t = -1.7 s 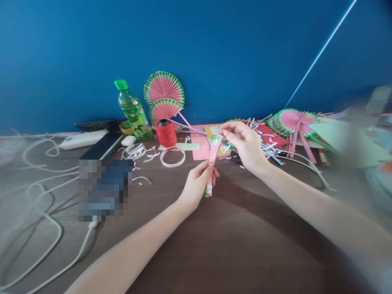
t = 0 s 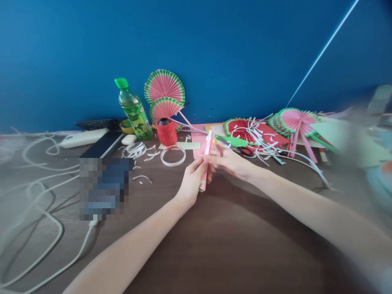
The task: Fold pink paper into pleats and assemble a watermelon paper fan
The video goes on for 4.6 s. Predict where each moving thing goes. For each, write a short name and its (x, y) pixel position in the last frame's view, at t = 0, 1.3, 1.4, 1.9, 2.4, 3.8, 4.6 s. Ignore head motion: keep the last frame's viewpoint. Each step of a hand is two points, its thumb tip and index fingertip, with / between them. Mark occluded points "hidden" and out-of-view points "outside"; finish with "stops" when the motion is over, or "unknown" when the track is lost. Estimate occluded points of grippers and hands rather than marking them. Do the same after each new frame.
left hand: (211, 161)/(213, 170) (212, 162)/(215, 172) (213, 162)/(215, 171) (217, 165)/(222, 165) (211, 162)/(212, 169) (218, 170)/(213, 161) (224, 177)/(215, 155)
right hand: (204, 159)/(207, 155) (214, 141)/(211, 145) (214, 141)/(212, 145) (214, 143)/(217, 149) (218, 141)/(219, 137) (209, 165)/(200, 163) (211, 162)/(207, 164)

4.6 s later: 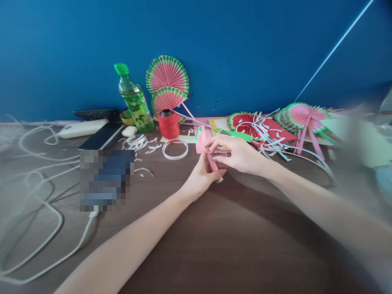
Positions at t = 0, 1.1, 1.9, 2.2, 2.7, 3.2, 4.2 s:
left hand: (229, 171)/(220, 148) (223, 166)/(217, 142) (222, 167)/(218, 141) (222, 167)/(216, 141) (222, 166)/(216, 140) (222, 165)/(215, 141) (215, 160)/(218, 148)
right hand: (216, 156)/(212, 157) (217, 157)/(207, 151) stops

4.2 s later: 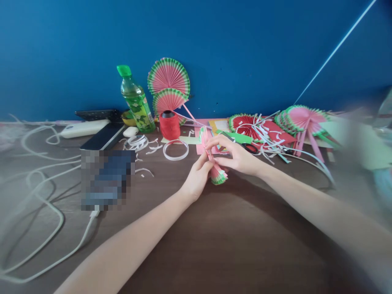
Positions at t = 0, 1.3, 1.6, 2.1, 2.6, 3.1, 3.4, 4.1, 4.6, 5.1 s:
left hand: (216, 161)/(219, 150) (218, 164)/(222, 156) (219, 163)/(222, 154) (219, 166)/(221, 152) stops

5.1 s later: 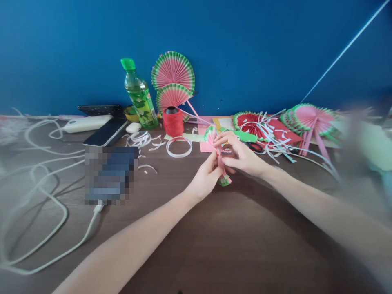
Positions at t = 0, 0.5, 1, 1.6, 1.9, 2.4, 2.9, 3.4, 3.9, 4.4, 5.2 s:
white tape backing strip: hidden hidden (210, 136) hidden hidden hidden hidden (220, 141) (220, 141) (224, 144) (255, 116)
left hand: (226, 164)/(229, 151) (227, 166)/(229, 151) (224, 159)/(220, 148) (225, 162)/(226, 153) (224, 165)/(226, 156) (225, 163)/(227, 155) (223, 165)/(227, 155) (224, 164)/(227, 154) (228, 163)/(232, 152) (225, 159)/(224, 143) (219, 157)/(219, 149)
right hand: (224, 160)/(215, 149) (223, 158)/(216, 149) (220, 153)/(222, 158) (222, 157)/(222, 161) (223, 158)/(225, 164) (224, 157)/(224, 162) (224, 158)/(225, 163) (225, 158)/(227, 163) (226, 157)/(228, 162) (228, 149)/(230, 154) (269, 105)/(270, 110)

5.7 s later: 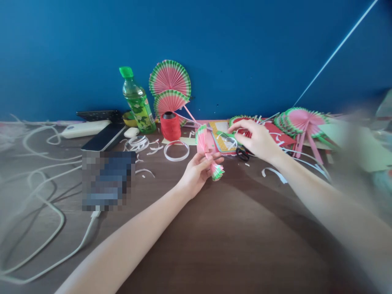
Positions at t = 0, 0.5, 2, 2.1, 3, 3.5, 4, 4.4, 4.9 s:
left hand: (213, 157)/(213, 152) (214, 157)/(215, 151) (210, 155)/(209, 153) (210, 156)/(210, 154) (217, 165)/(216, 163) (212, 157)/(212, 158) (205, 152)/(205, 151) (206, 152)/(206, 154) (211, 157)/(212, 158)
right hand: (235, 136)/(230, 135) (219, 159)/(210, 155) (213, 162)/(211, 157) (214, 162)/(213, 158) (221, 158)/(219, 151) (220, 153)/(218, 149) (217, 162)/(216, 155) (217, 160)/(218, 158) (218, 158)/(219, 150)

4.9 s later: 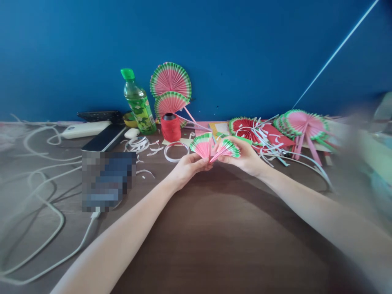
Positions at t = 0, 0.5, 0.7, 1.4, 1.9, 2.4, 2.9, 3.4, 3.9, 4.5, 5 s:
pink pleated paper fan with green edge: (213, 150) (214, 151) (214, 151) (214, 151) (214, 151) (214, 152) (214, 157) (219, 165) (217, 165) (218, 164) (220, 164)
left hand: (211, 159)/(212, 159) (214, 163)/(214, 162) (214, 164)/(215, 162) (216, 166)/(216, 161) (215, 163)/(215, 161) (216, 166)/(216, 162) (214, 168)/(217, 166) (220, 175)/(225, 174) (220, 176)/(215, 181) (219, 174)/(219, 178) (219, 175)/(218, 179)
right hand: (218, 160)/(219, 151) (224, 157)/(224, 146) (223, 155)/(224, 147) (221, 156)/(223, 146) (220, 156)/(226, 146) (219, 158)/(225, 151) (217, 161)/(217, 153) (221, 174)/(216, 160) (218, 174)/(209, 155) (220, 174)/(207, 153) (224, 169)/(215, 151)

